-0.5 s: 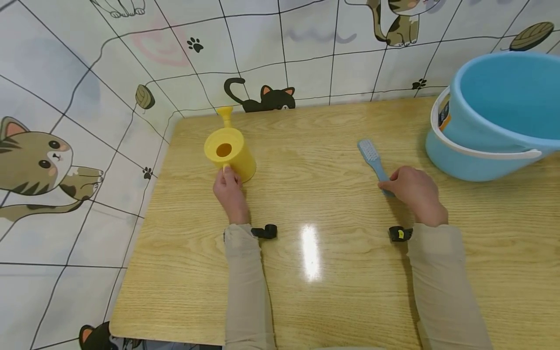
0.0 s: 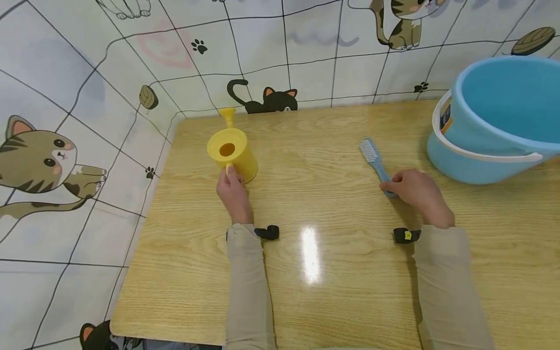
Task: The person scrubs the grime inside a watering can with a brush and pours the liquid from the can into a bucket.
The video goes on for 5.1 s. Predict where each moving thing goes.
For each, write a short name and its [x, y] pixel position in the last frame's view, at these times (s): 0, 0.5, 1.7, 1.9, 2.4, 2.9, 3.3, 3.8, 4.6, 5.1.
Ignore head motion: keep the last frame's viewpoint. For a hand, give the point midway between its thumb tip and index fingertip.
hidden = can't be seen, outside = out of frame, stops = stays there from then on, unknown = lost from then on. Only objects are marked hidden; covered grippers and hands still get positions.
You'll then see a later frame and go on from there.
yellow watering can: [233, 155] [234, 152] [261, 146] [271, 145] [278, 145] [289, 146] [292, 148] [297, 152] stops
blue scrub brush: [378, 166] [389, 157] [391, 136] [388, 134] [371, 142] [372, 139] [361, 139] [345, 147] [348, 155] [345, 153]
left hand: [237, 171] [242, 170] [263, 168] [272, 167] [289, 171] [304, 173] [313, 175] [323, 181] [330, 184] [333, 184]
right hand: [389, 188] [402, 168] [403, 154] [402, 154] [390, 158] [389, 155] [382, 157] [374, 161] [383, 159] [380, 157]

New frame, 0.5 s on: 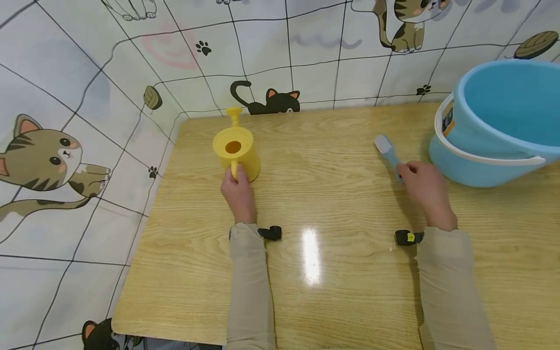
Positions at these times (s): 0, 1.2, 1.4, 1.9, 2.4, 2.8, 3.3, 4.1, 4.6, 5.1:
yellow watering can: [237, 153] [263, 147] [274, 146] [281, 146] [291, 147] [294, 149] [299, 153] stops
blue scrub brush: [391, 158] [393, 138] [390, 136] [373, 144] [374, 140] [363, 140] [347, 149] [351, 156] [347, 154] [344, 155]
left hand: [244, 171] [266, 168] [274, 168] [291, 172] [306, 174] [315, 176] [325, 182] [332, 185] stops
right hand: [404, 170] [406, 156] [404, 156] [392, 160] [391, 156] [384, 158] [376, 163] [386, 161] [382, 159] [379, 162]

